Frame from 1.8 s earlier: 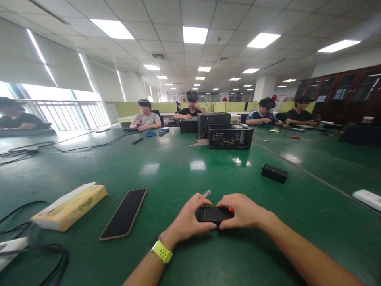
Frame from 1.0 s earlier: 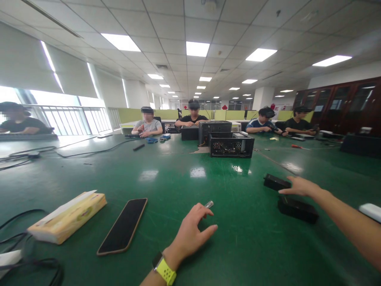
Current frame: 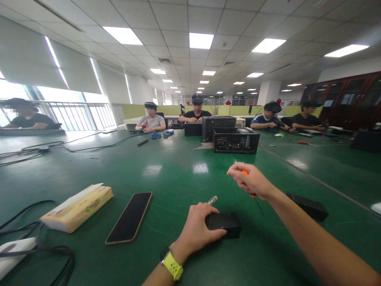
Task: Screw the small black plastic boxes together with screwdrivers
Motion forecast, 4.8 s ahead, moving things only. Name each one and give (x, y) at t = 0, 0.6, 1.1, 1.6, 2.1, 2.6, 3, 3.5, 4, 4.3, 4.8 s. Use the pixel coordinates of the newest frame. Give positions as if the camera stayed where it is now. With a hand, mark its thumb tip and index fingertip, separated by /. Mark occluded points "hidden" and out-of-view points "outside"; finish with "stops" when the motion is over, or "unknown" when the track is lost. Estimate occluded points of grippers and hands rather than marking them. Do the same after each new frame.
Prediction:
orange and black screwdriver: (252, 193) (238, 188) (236, 190) (235, 193) (238, 192) (240, 191) (240, 191) (237, 192) (240, 192) stops
right hand: (230, 171)/(229, 176) (235, 158)/(237, 170) (232, 161)/(236, 172) (231, 169)/(237, 180) (239, 178)/(236, 176) (243, 176)/(241, 180) (246, 180)/(239, 177) (241, 175)/(235, 178) (241, 177)/(239, 180) (245, 181)/(241, 182) (243, 183)/(243, 185)

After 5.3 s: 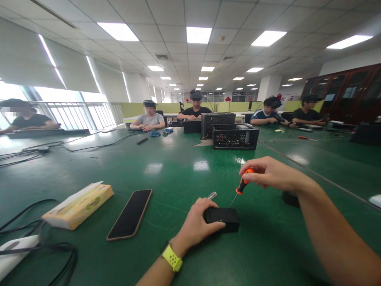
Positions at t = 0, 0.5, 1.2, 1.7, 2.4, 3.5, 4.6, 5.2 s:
right hand: (242, 178)/(241, 179) (246, 177)/(240, 176) (242, 175)/(241, 178) (241, 174)/(242, 180) (238, 174)/(238, 178) (242, 177)/(241, 179) (243, 179)/(241, 179) (236, 172)/(239, 179)

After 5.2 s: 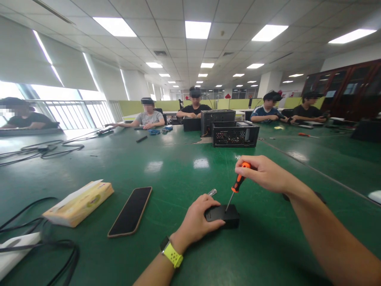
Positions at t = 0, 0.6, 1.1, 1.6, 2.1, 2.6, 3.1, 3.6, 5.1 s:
orange and black screwdriver: (236, 187) (228, 193) (228, 195) (227, 193) stops
right hand: (235, 170)/(238, 176) (225, 179)/(230, 186) (234, 188)/(227, 182) (233, 181)/(223, 172) (230, 178)/(221, 171) (228, 177)/(220, 173) (228, 179)/(218, 172) (228, 174)/(220, 169) (229, 172)/(222, 171)

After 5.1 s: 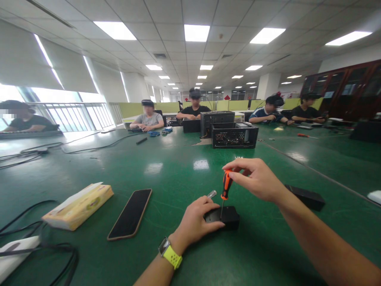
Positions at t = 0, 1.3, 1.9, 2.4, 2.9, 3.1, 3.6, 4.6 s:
right hand: (229, 173)/(222, 172) (229, 171)/(221, 169) (225, 172)/(220, 170) (225, 174)/(221, 176) (220, 174)/(220, 171) (222, 172)/(218, 170) stops

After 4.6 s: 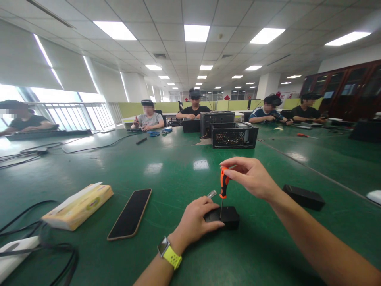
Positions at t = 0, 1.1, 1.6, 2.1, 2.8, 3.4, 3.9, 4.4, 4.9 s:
orange and black screwdriver: (223, 191) (223, 191) (223, 193) (225, 192) (243, 159) (221, 187) (219, 187) (219, 187) (272, 178)
clear-handled tester screwdriver: (211, 195) (211, 195) (211, 195) (211, 195) (211, 195) (211, 195) (212, 194) (206, 194) (255, 191)
right hand: (224, 172)/(219, 168) (225, 170)/(221, 170) (223, 171)/(221, 173) (225, 169)/(221, 169) (233, 165)/(230, 160) (217, 191)/(213, 183) (216, 191)/(213, 187) (216, 193)/(216, 191) (259, 177)/(256, 176)

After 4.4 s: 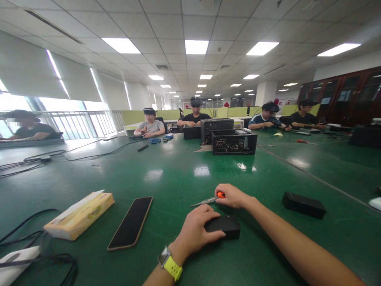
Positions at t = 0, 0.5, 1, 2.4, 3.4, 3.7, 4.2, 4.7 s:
orange and black screwdriver: (221, 195) (272, 186) (272, 190) (276, 194) (269, 206) (279, 202) stops
clear-handled tester screwdriver: (207, 201) (252, 197) (253, 199) (256, 206) (252, 215) (258, 212) stops
right hand: (218, 201)/(217, 199) (260, 185)/(257, 183) (260, 188)/(254, 184) (264, 198)/(263, 199) (263, 215)/(261, 216) (272, 211)/(268, 211) stops

